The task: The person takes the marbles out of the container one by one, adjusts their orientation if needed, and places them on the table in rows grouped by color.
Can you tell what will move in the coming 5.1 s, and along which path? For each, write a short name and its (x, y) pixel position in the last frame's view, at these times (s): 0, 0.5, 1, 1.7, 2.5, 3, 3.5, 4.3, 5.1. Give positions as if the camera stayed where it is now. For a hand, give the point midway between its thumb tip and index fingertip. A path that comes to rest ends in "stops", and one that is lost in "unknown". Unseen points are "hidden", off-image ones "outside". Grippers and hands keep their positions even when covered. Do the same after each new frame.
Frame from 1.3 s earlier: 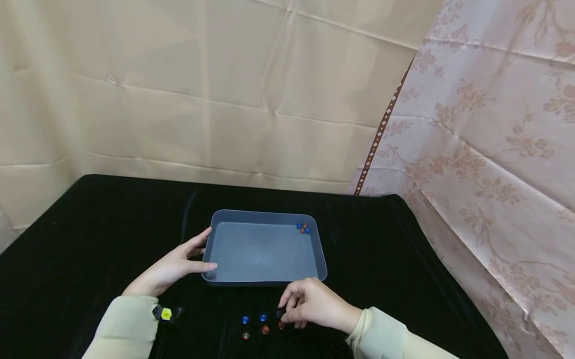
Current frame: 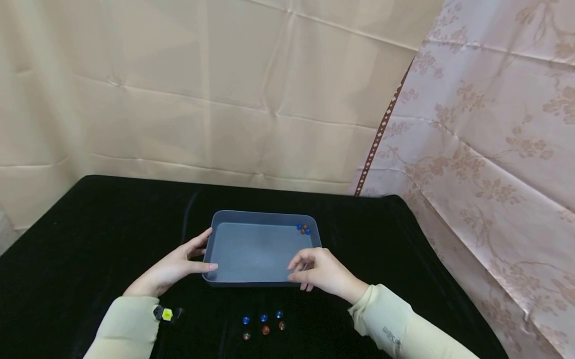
right hand: (289, 275) (290, 265) (293, 254) (292, 238) (292, 218) (293, 216) (294, 219) (298, 221) (297, 222)

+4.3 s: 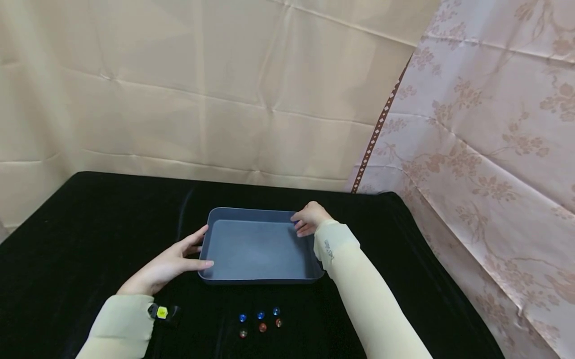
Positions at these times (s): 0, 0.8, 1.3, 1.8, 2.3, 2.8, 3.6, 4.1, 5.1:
right hand: (295, 218) (294, 220) (294, 222) (292, 226) (291, 229) (290, 228) (289, 219) (290, 214) (293, 223)

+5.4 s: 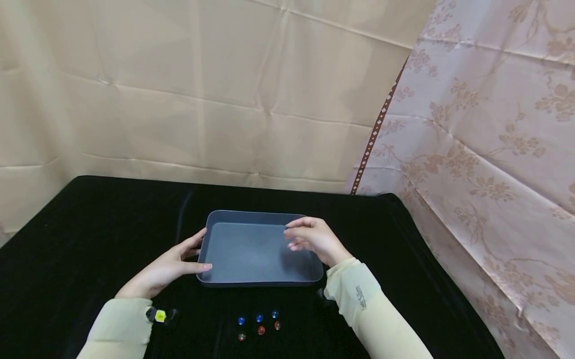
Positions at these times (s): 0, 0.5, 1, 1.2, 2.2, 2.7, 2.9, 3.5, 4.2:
blue glass marble: (287, 230) (287, 240) (286, 251) (285, 259) (289, 289) (292, 305) (292, 307) (289, 309) (288, 311)
right hand: (287, 230) (286, 240) (286, 252) (286, 259) (288, 291) (291, 306) (290, 308) (287, 311) (286, 314)

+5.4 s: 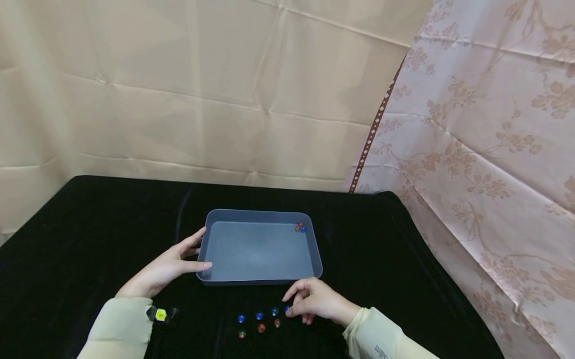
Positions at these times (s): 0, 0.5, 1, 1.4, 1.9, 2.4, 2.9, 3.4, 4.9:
right hand: (287, 307) (292, 297) (294, 277) (296, 255) (299, 231) (299, 225) (296, 223) (297, 228) (295, 234)

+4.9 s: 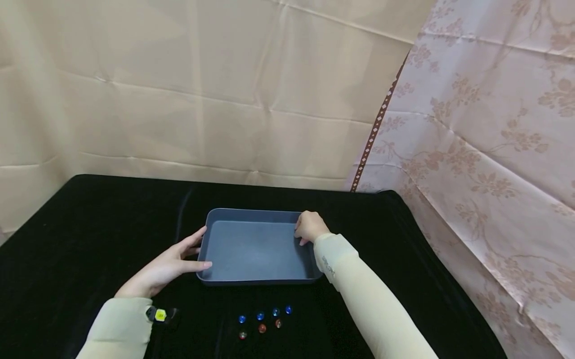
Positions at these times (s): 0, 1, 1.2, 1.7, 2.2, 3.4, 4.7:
red glass marble: hidden (294, 224) (294, 223) (295, 226) (296, 233) (301, 251) (304, 273)
right hand: (296, 233) (292, 226) (293, 224) (294, 227) (296, 234) (300, 252) (303, 275)

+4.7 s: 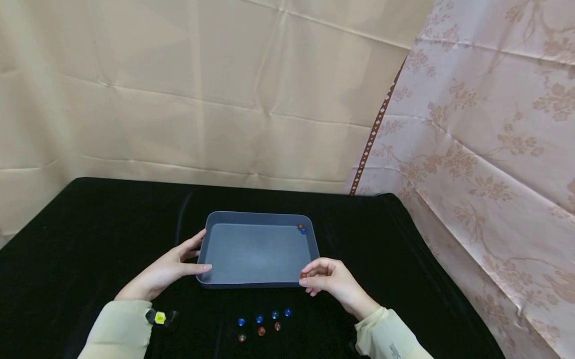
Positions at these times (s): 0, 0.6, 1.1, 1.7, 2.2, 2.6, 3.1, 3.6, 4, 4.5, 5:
red glass marble: (304, 275) (299, 295) (297, 309) (294, 315) stops
right hand: (302, 278) (299, 297) (296, 310) (294, 318) (292, 321) (292, 321) (292, 323) (294, 319) (294, 309) (293, 287) (296, 259)

